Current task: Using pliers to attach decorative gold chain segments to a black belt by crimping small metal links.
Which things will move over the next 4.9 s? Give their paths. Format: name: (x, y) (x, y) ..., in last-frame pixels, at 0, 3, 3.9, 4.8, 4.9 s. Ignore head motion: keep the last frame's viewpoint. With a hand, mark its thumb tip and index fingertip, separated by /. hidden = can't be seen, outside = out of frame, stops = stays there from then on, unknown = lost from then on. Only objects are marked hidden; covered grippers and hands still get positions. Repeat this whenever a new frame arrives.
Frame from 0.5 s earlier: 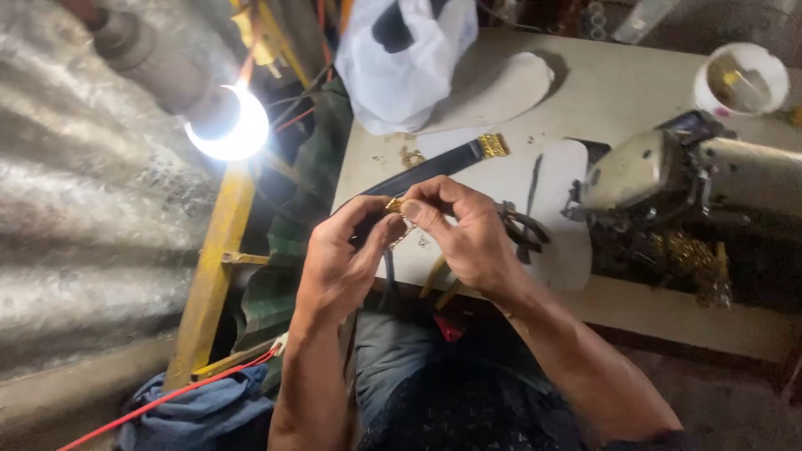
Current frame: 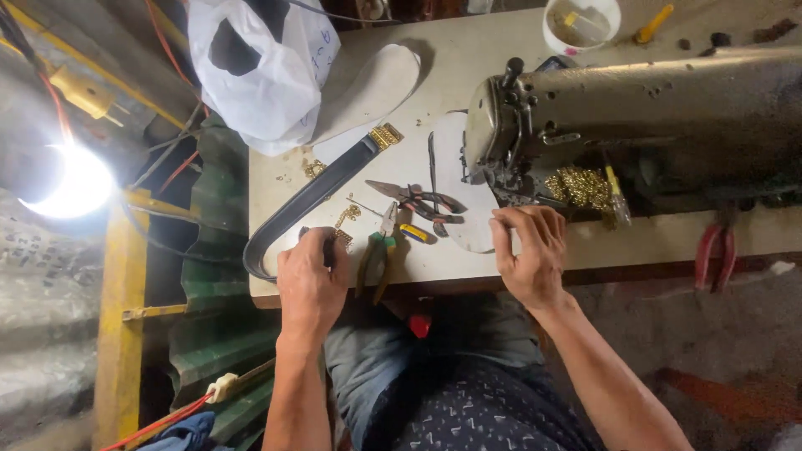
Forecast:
black belt with gold chain ends: (283, 220) hidden (292, 214) (238, 221) (238, 224)
gold chain segment: (347, 215) (347, 215) (347, 215) (307, 256) (302, 259)
right hand: (496, 219)/(494, 213) outside outside (286, 235)/(280, 232) (275, 240)/(272, 231)

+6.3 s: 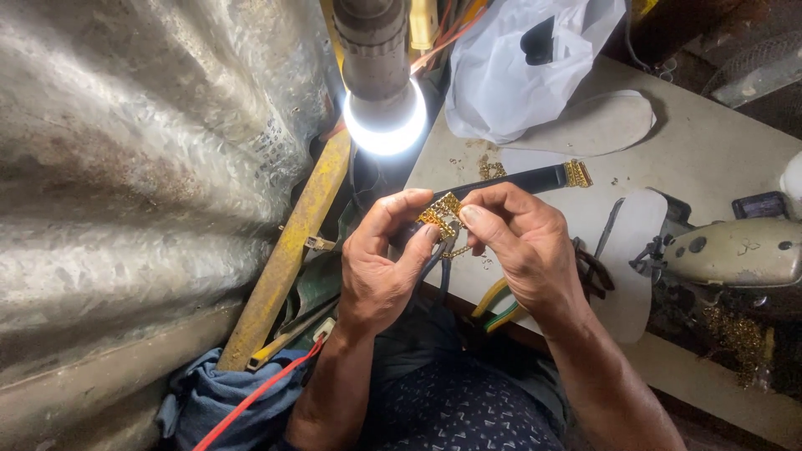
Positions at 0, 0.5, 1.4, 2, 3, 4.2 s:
black belt with gold chain ends: (454, 193) (462, 190) (460, 191) (460, 194) (459, 196) (447, 208)
gold chain segment: (457, 251) (458, 250) (465, 245) (470, 243) (471, 242) (466, 237)
left hand: (433, 229)/(427, 187) (441, 229)/(432, 186) (444, 231)/(437, 190) (452, 234)/(439, 190) (462, 233)/(456, 201) (453, 242)/(452, 243)
right hand: (467, 210)/(459, 212) (476, 207)/(465, 206) (479, 207)/(471, 210) (487, 207)/(476, 207) (494, 209)/(484, 208) (551, 272)/(555, 257)

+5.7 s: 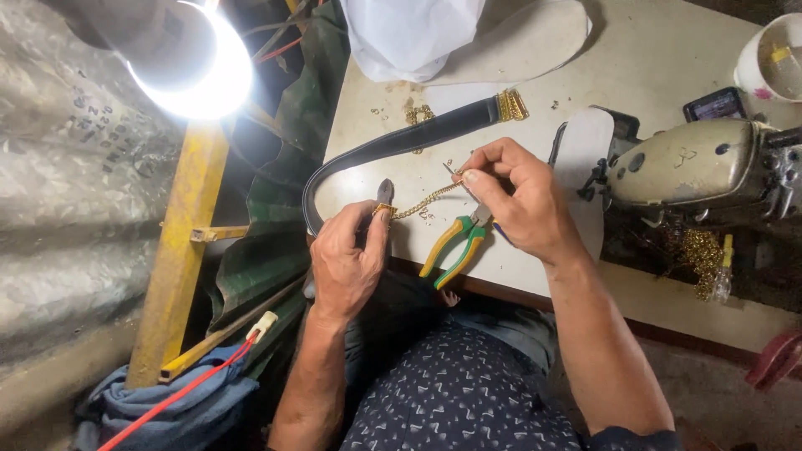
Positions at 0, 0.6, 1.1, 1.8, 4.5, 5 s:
black belt with gold chain ends: (345, 160) (335, 165) (326, 165) (352, 161) hidden (412, 110)
gold chain segment: (429, 199) (423, 204) (422, 206) (415, 211) (431, 180) (431, 180)
left hand: (384, 212)/(385, 209) (367, 212)/(370, 208) (358, 212)/(363, 210) (360, 208)/(367, 213) unknown
right hand: (471, 176)/(466, 173) (449, 191)/(439, 183) (432, 210)/(434, 207) (460, 213)/(459, 201) outside outside

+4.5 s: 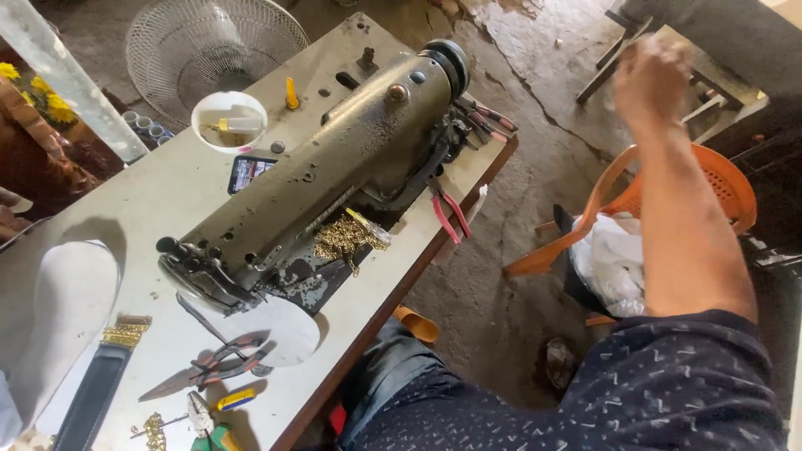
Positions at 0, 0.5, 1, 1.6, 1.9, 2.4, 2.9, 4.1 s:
gold chain segment: (154, 432) (154, 432) (167, 440) (194, 444) (185, 444) (205, 428) (204, 425) (194, 418)
right hand: (631, 59)/(642, 52) (526, 209)/(527, 175) outside outside outside/(120, 450) (147, 436)/(137, 435) (136, 434)/(134, 435) outside

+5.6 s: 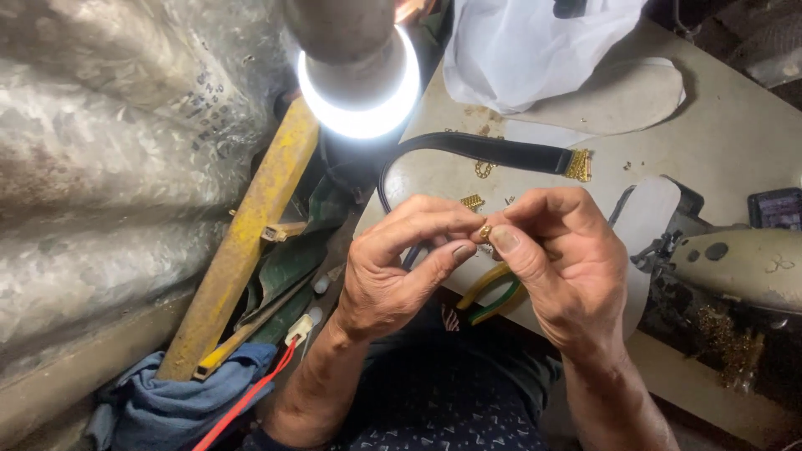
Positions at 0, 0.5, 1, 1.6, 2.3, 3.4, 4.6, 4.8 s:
gold chain segment: (485, 233) (469, 230) (473, 238) (485, 236) (519, 257) (511, 273) (492, 256) (499, 250)
dark blue-handled cutting pliers: hidden hidden hidden hidden hidden (426, 239) (433, 267) (446, 265)
left hand: (470, 247)/(478, 223) (458, 246)/(460, 222) (460, 243)/(469, 229) (470, 237)/(480, 233) (477, 236)/(484, 238) (444, 270)/(413, 237) (433, 303)/(420, 288) (435, 295)/(426, 278)
right hand: (501, 232)/(512, 213) (484, 231)/(498, 210) (484, 245)/(496, 227) (490, 239)/(496, 232) (500, 235)/(502, 230) (478, 265)/(476, 257) (508, 248)/(507, 245) (504, 258)/(506, 251)

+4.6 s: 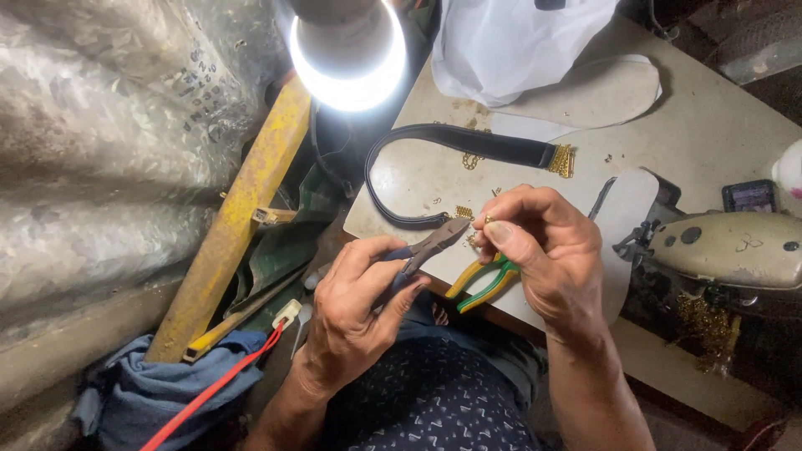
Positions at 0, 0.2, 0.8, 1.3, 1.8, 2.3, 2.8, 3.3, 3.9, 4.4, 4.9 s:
gold chain segment: (477, 234) (483, 226) (545, 215) (607, 212) (589, 237) (545, 228) (438, 206) (438, 204) (465, 200) (490, 217) (462, 211)
dark blue-handled cutting pliers: (421, 251) (433, 247) (429, 272) (457, 252) stops
green and yellow pliers: (491, 276) (491, 276) (491, 276) (491, 276) (527, 265) (445, 263) (378, 232) (380, 223) (402, 232) (433, 250) (416, 242)
left hand: (420, 281)/(408, 268) (422, 273)/(413, 257) (430, 288)/(409, 293) (458, 274)/(447, 268) (524, 278)/(496, 259) (442, 290)/(443, 263) (405, 252)/(388, 244) (406, 240)/(387, 228) (416, 254)/(383, 251) (444, 260)/(418, 263) (427, 258)/(406, 269)
right hand: (492, 227)/(491, 223) (488, 234)/(489, 227) (587, 196)/(595, 192) (637, 194)/(644, 193) (611, 219)/(613, 212) (556, 212)/(556, 206) (451, 194)/(450, 183) (447, 191)/(446, 181) (472, 207)/(478, 197) (499, 227)/(506, 219) (586, 244)/(587, 235)

